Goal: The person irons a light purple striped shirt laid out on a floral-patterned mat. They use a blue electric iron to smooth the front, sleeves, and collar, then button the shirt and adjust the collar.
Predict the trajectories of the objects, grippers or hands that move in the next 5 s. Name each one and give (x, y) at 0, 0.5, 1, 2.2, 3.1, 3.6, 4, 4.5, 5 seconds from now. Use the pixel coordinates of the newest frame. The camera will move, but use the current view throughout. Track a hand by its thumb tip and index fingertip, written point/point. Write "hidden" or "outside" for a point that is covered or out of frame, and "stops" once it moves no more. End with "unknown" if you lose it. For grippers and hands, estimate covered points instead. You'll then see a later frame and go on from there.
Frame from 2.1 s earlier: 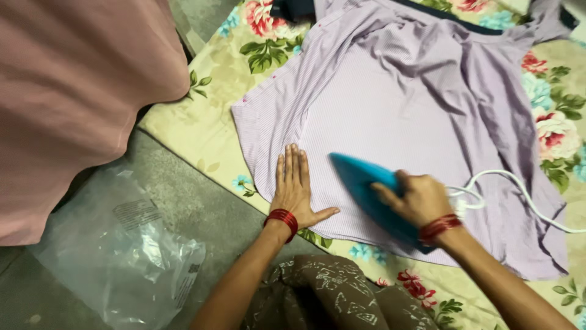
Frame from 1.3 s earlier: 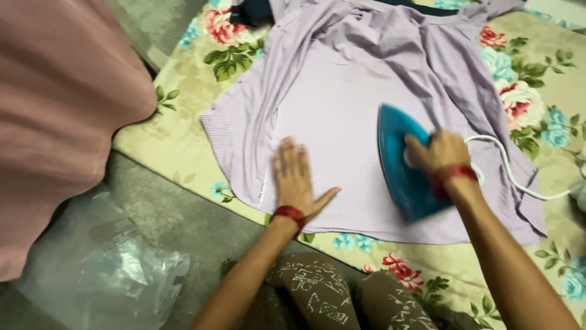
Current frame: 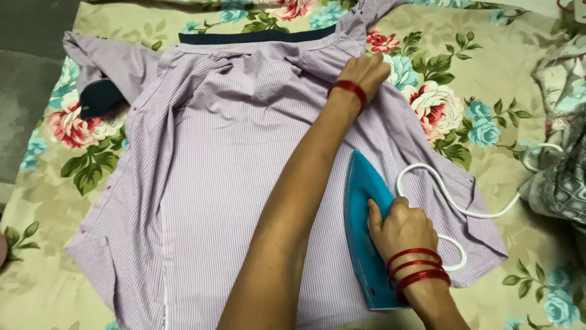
blue electric iron: (377, 234) (357, 151) (363, 205) (332, 155) (301, 152) (274, 77) (270, 132) (238, 77) (242, 128)
light purple striped shirt: (270, 179) (272, 173) (277, 176) (285, 179) (281, 172) (272, 157) (278, 164) (264, 150) (279, 152)
left hand: (373, 71)/(376, 74) (374, 64)/(392, 57) (322, 77)/(321, 23) (270, 72)/(264, 62) (228, 60)/(222, 41) (223, 54)/(202, 18) (186, 75)/(184, 66) (168, 67)/(164, 49) (175, 96)/(166, 85)
right hand: (372, 203)/(398, 217) (355, 103)/(372, 110) (356, 174)/(379, 187) (331, 122)/(348, 132) (295, 120)/(315, 126) (263, 36)/(282, 39) (253, 98)/(276, 101) (218, 37)/(238, 42) (226, 97)/(248, 99)

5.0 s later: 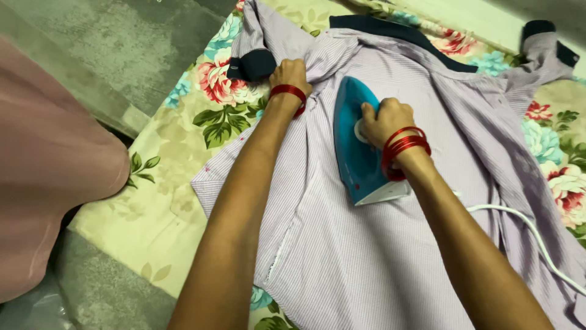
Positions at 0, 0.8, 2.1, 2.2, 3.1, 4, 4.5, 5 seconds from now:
blue electric iron: (364, 142) (344, 145) (398, 128) (403, 135) (436, 165) (463, 231) (465, 197) (446, 190)
light purple striped shirt: (389, 179) (390, 175) (392, 192) stops
left hand: (304, 85)/(300, 72) (293, 93)/(286, 79) (351, 175)/(345, 141) (351, 173)/(345, 140) (354, 157)/(347, 125) (356, 157)/(350, 124) (361, 163)/(354, 133) (352, 199)/(347, 168)
right hand: (366, 107)/(382, 117) (340, 107)/(357, 118) (406, 89)/(420, 101) (412, 96)/(426, 109) (452, 131)/(464, 145) (486, 200)/(494, 215) (479, 161)/(490, 174) (456, 154)/(468, 165)

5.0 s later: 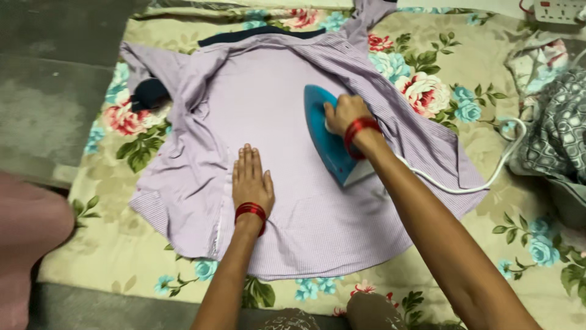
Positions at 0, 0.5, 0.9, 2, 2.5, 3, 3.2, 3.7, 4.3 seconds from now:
blue electric iron: (334, 134) (326, 193) (280, 151) (270, 211) (263, 238) (266, 183) (270, 193) (293, 206) (301, 223)
light purple striped shirt: (288, 147) (288, 147) (294, 143) (276, 156) (265, 155) (282, 145) (275, 147) (283, 151) (278, 159)
left hand: (267, 171)/(253, 149) (228, 207)/(204, 199) (209, 223)/(198, 227) (184, 267)/(190, 250) (168, 285)/(172, 285) (302, 280)/(297, 269) (303, 259)/(303, 257) (318, 261)/(309, 250) (323, 287)/(320, 283)
right hand: (325, 105)/(341, 109) (316, 172)/(333, 173) (264, 128)/(282, 130) (259, 210)/(266, 191) (257, 244)/(259, 221) (252, 181)/(260, 163) (259, 193)/(270, 175) (282, 209)/(288, 189) (291, 228)/(294, 206)

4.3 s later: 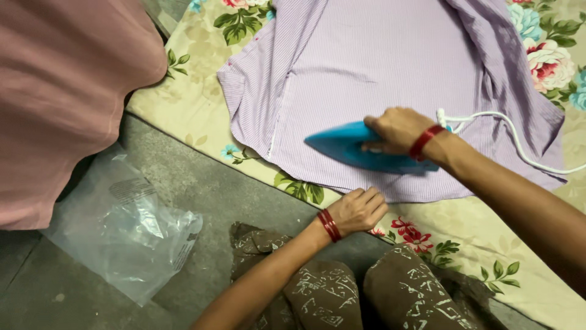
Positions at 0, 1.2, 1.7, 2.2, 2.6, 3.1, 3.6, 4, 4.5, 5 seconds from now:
blue electric iron: (375, 148) (388, 175) (396, 175) (385, 176) (374, 174) (366, 176) (343, 174) (327, 169) (394, 185) (364, 184)
left hand: (375, 210)/(374, 206) (298, 177)/(294, 186) (291, 179)/(289, 187) (287, 177)/(287, 185) (289, 178)/(288, 186) (284, 178)/(289, 186) (262, 162)/(263, 164) (258, 163)/(260, 165) stops
right hand: (365, 149)/(374, 130) (385, 179)/(390, 166) (392, 181)/(394, 171) (377, 181)/(387, 166) (371, 177)/(376, 163) (358, 180)/(365, 168) (331, 173)/(342, 162) (319, 164)/(327, 157) (391, 184)/(396, 170) (366, 178)/(364, 172)

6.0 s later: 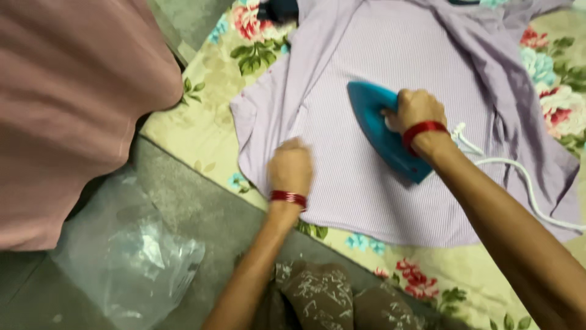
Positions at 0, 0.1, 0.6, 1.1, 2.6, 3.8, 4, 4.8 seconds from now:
blue electric iron: (392, 128) (392, 123) (391, 57) (402, 70) outside outside stops
light purple striped shirt: (398, 110) (398, 110) (398, 110) (398, 110) (398, 110) (406, 111) (405, 111) (422, 118)
left hand: (305, 149)/(300, 152) (348, 137)/(333, 118) (359, 133)/(347, 99) (361, 132)/(349, 98) (489, 210)/(478, 159) (448, 196)/(455, 196) (416, 192)/(425, 188) (557, 250)/(560, 241)
right hand: (384, 113)/(403, 108) (383, 108)/(401, 103) (384, 39)/(402, 33) (400, 50)/(417, 46) outside outside outside outside

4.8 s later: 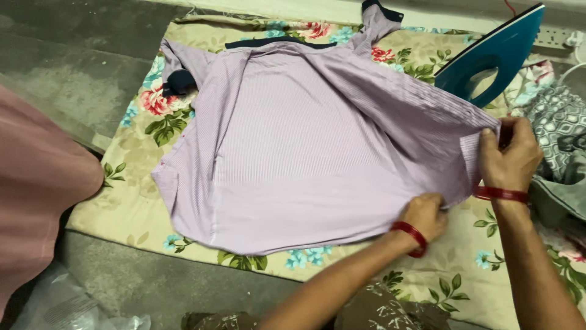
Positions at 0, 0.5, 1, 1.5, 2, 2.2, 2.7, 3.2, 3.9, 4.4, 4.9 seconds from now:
light purple striped shirt: (302, 142) (294, 134) (283, 135) (285, 139) (282, 138) (274, 139) (279, 133) (279, 154) (272, 153) stops
left hand: (440, 211)/(441, 203) (339, 237)/(342, 226) (300, 230)/(304, 225) (299, 243)/(299, 237) (351, 163)/(340, 166) (331, 165)/(320, 162) (329, 156)/(312, 149) (336, 85)/(335, 64) (281, 65)/(264, 64) (263, 53)/(270, 40) (281, 66)/(270, 42)
right hand: (486, 134)/(495, 133) (362, 221)/(357, 206) (420, 218)/(417, 195) (427, 226)/(429, 211) (375, 241)/(376, 231) (354, 249)/(352, 236) (352, 198)/(358, 198) (350, 73)/(346, 63) (385, 48)/(396, 32) (373, 47)/(382, 30) (365, 57)/(369, 41)

